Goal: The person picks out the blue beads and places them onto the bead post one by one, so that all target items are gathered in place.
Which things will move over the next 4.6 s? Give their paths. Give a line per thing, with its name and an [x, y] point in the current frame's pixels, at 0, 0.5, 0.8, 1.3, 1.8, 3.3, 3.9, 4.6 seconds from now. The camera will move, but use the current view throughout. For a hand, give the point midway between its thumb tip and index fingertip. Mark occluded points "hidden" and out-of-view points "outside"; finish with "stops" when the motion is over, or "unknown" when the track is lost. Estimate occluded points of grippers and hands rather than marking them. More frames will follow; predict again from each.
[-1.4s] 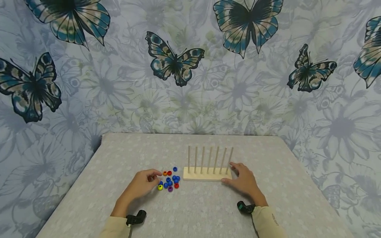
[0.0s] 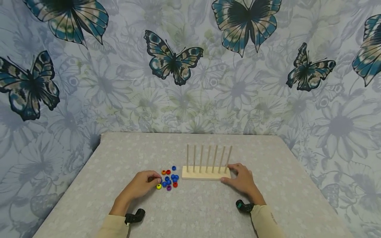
blue bead: [160, 182] [159, 174] [160, 169] [169, 154] [177, 145] [188, 142] stops
left hand: [156, 180] [155, 174] [156, 169] [165, 153] [174, 145] [184, 143] stops

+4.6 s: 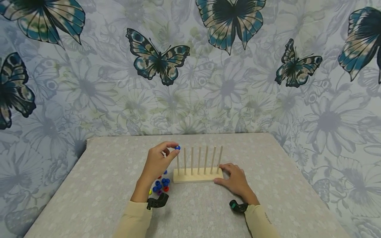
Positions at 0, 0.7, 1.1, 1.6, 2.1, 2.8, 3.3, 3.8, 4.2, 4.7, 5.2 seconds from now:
blue bead: [177, 148] [178, 174] stops
left hand: [174, 148] [173, 147] [168, 146] [159, 146] [152, 149] [152, 163] [150, 172] [150, 183] [151, 187] stops

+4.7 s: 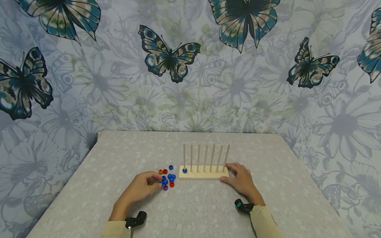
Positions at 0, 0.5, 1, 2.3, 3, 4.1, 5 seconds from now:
blue bead: [161, 182] [161, 184] [162, 184] [161, 181] [159, 172] [164, 151] [175, 145]
left hand: [157, 183] [158, 184] [158, 184] [158, 182] [156, 172] [161, 151] [171, 145]

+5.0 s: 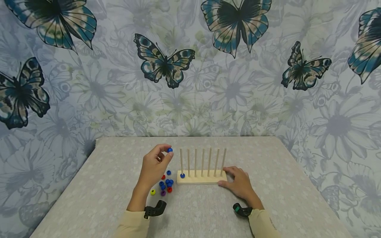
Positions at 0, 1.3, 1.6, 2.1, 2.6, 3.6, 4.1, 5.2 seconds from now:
blue bead: [170, 150] [178, 147] [179, 147] [179, 148] [179, 147] [181, 150] [181, 150] [182, 173]
left hand: [167, 150] [176, 147] [176, 147] [177, 148] [177, 147] [180, 149] [179, 150] [175, 148]

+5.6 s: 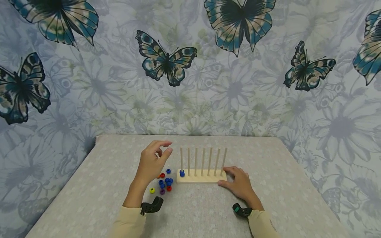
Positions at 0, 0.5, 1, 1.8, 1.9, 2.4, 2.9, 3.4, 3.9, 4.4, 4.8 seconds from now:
left hand: [167, 146] [154, 150] [151, 161] [154, 170] [155, 172] [156, 177] [157, 179] [157, 180] stops

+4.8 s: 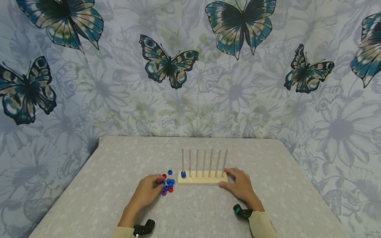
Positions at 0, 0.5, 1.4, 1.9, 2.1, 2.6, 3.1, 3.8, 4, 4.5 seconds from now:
blue bead: [163, 183] [162, 183] [162, 179] [163, 174] [163, 171] [166, 161] [170, 152] [173, 147] [174, 146] [179, 145]
left hand: [160, 182] [160, 183] [159, 179] [160, 174] [160, 171] [163, 161] [167, 152] [171, 147] [172, 146] [176, 146]

